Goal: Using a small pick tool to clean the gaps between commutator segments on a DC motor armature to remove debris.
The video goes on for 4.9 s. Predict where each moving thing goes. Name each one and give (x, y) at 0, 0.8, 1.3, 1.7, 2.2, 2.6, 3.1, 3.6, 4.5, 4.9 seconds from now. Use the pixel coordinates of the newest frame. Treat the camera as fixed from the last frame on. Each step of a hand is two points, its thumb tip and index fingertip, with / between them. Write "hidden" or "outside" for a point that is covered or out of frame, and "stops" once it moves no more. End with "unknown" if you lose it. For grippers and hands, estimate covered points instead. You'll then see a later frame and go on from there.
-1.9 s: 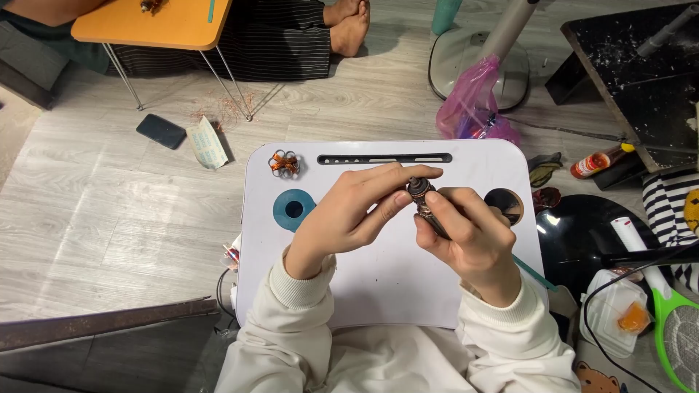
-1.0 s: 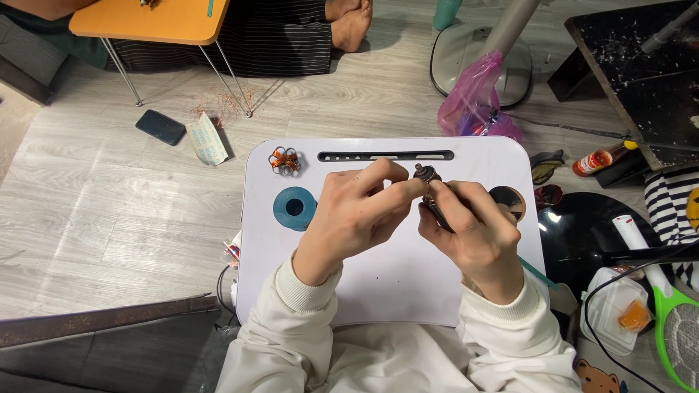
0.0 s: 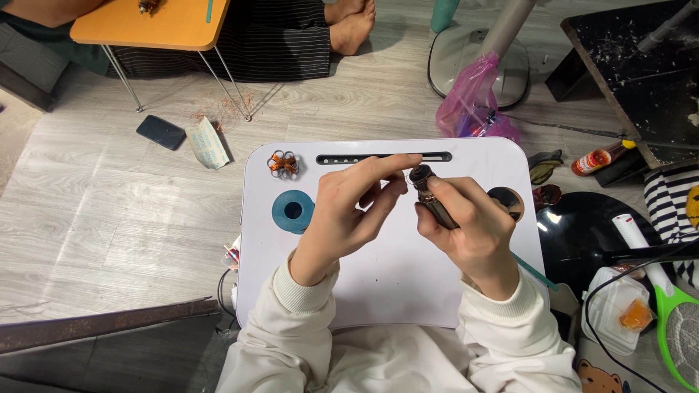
DC motor armature: (431, 196) (437, 203) (439, 208) (438, 208) (434, 197) (434, 193) (435, 187) (437, 187) (435, 181) (433, 191)
left hand: (401, 182)/(418, 161) (410, 190)/(412, 172) (417, 194)/(404, 177) (424, 200)/(419, 191) (412, 187)/(415, 182) (411, 180)/(418, 179) (416, 182)/(429, 183) (412, 177)/(421, 176) (416, 178)/(420, 180) (406, 181)/(414, 181)
right hand: (419, 204)/(430, 177) (423, 211)/(437, 184) (424, 217)/(440, 188) (423, 218)/(438, 189) (418, 197)/(432, 180) (419, 193)/(432, 174) (422, 189)/(434, 177) (423, 188)/(433, 173) (427, 188)/(428, 181) (426, 188)/(427, 180)

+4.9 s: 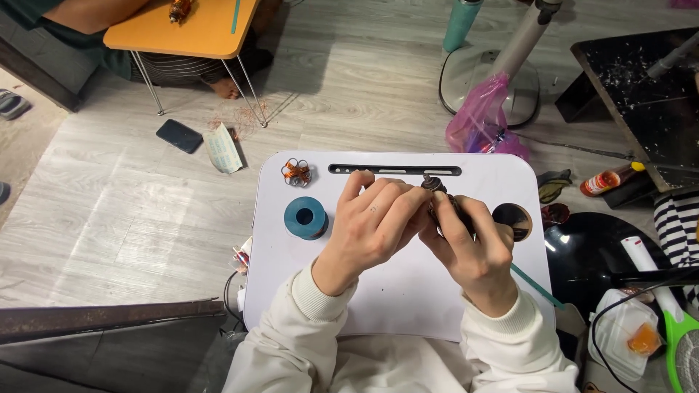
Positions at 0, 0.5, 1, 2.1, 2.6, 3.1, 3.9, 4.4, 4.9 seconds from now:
DC motor armature: (442, 204) (441, 206) (448, 213) (455, 215) (454, 217) (455, 221) (453, 211) (462, 206) (455, 202)
right hand: (436, 201)/(438, 193) (436, 204)/(438, 194) (433, 214)/(450, 193) (446, 224)/(462, 198) (449, 228)/(462, 205) (446, 230)/(463, 208) (430, 213)/(458, 193) (442, 198)/(461, 179) (456, 204)/(443, 192)

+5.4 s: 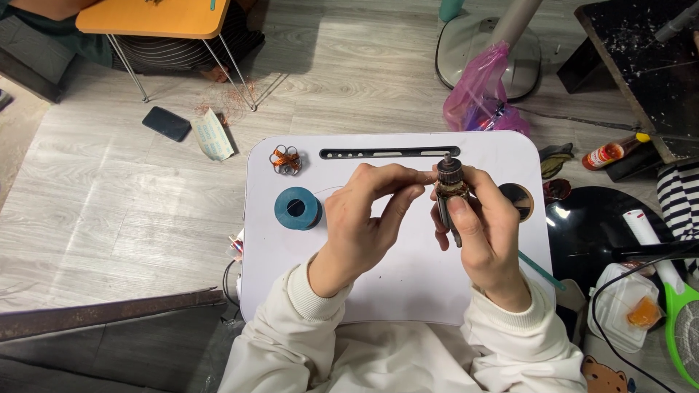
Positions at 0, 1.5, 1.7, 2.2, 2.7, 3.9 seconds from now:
DC motor armature: (451, 192) (443, 206) (442, 207) (442, 208) (447, 208) (454, 209)
left hand: (417, 185)/(417, 172) (426, 191)/(427, 193) (424, 190)/(428, 193) (423, 195)/(427, 198) (434, 200)/(437, 207) (442, 208)/(443, 213)
right hand: (453, 197)/(436, 179) (444, 211)/(427, 200) (444, 212)/(428, 199) (445, 211)/(428, 199) (449, 206)/(427, 197) (452, 208)/(431, 207)

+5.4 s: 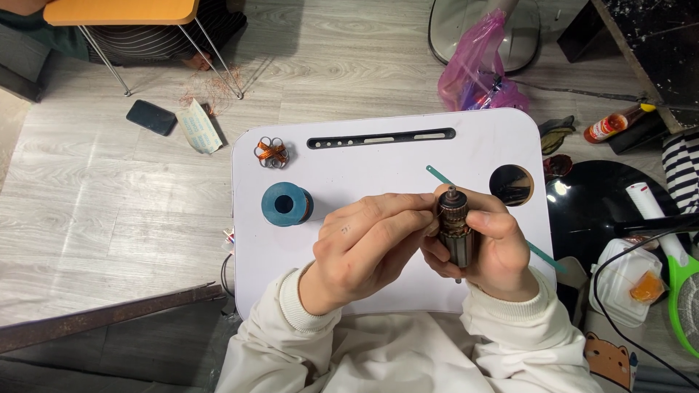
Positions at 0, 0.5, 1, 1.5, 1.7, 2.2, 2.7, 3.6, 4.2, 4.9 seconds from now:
DC motor armature: (454, 226) (461, 231) (460, 228) (457, 228) (457, 228) (455, 211) (453, 219) (443, 205) (439, 195) (440, 199)
left hand: (430, 213)/(433, 219) (435, 219)/(438, 221) (434, 217)/(435, 222) (430, 217)/(437, 220) (428, 217)/(432, 219) (420, 212)/(425, 213) (421, 201)/(426, 207) (421, 204)/(423, 207) (421, 199)/(421, 206) (412, 198)/(414, 204)
right hand: (468, 218)/(424, 229) (483, 213)/(439, 242) (480, 214)/(446, 245) (481, 210)/(441, 244) (477, 216)/(434, 238) (460, 208)/(433, 197) (471, 203)/(416, 199) (455, 202)/(427, 182) (458, 197)/(438, 158) (413, 207)/(442, 168)

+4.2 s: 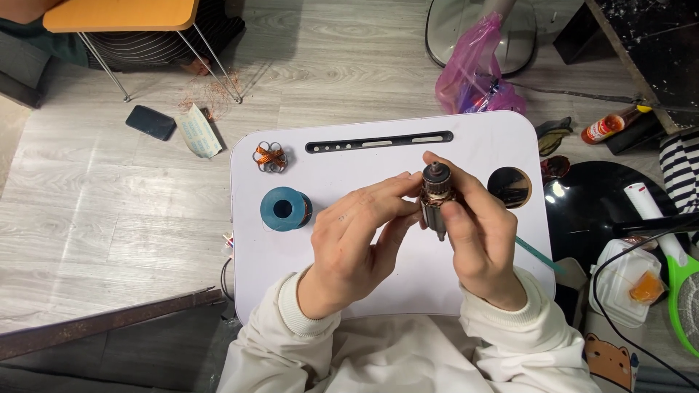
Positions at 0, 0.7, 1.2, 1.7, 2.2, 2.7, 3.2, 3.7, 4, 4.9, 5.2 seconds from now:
DC motor armature: (437, 198) (438, 201) (484, 218) (516, 204) (555, 197) (542, 205) (563, 199) (573, 187) (586, 184) (583, 178) (588, 162)
thin copper wire strand: hidden hidden (432, 210) (436, 204) (444, 196) (445, 200) (473, 186) (493, 176) (510, 174) (510, 170) (473, 164)
left hand: (418, 202)/(419, 209) (410, 201)/(412, 207) (419, 208)/(422, 213) (413, 205)/(418, 210) (397, 199)/(396, 197) (414, 198)/(410, 199) (435, 186)/(439, 189) (469, 174)/(471, 175) (478, 165)/(491, 176) (475, 168)/(481, 179) (411, 171)/(416, 184)
right hand: (456, 200)/(435, 161) (411, 209)/(440, 171) (444, 216)/(434, 202) (478, 197)/(476, 201) (516, 194)/(513, 196) (501, 198)/(499, 198) (517, 189)/(513, 194) (523, 176)/(515, 184) (536, 173)/(528, 176) (537, 162)/(531, 167) (544, 148)/(535, 152)

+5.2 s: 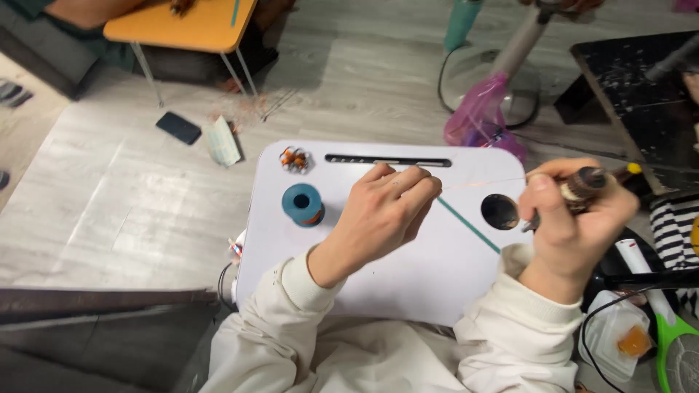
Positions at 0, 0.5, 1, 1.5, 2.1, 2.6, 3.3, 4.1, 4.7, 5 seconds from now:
DC motor armature: (577, 190) (592, 180) (580, 172) (570, 202) (551, 199) (549, 201) (534, 199) (549, 208) (546, 217) (534, 228)
thin copper wire strand: (478, 182) (449, 184) (415, 200) (395, 208) (406, 207) (403, 209) (484, 190) (512, 200) (492, 198) (486, 208)
left hand: (424, 182)/(428, 194) (318, 214)/(308, 183) (320, 233)/(322, 188) (309, 219)/(303, 186) (310, 220)/(304, 188) (306, 221)/(304, 187) (477, 198)/(487, 186) (504, 198)/(509, 197) (470, 195)/(479, 201) (468, 203)/(477, 205)
right hand: (540, 174)/(532, 179) (559, 163)/(560, 168) (544, 159)/(539, 166) (542, 192)/(538, 202) (527, 196)/(525, 207) (524, 201)/(524, 210) (497, 186)/(493, 197) (526, 207)/(551, 177) (501, 205)/(498, 195) (492, 210)/(492, 201)

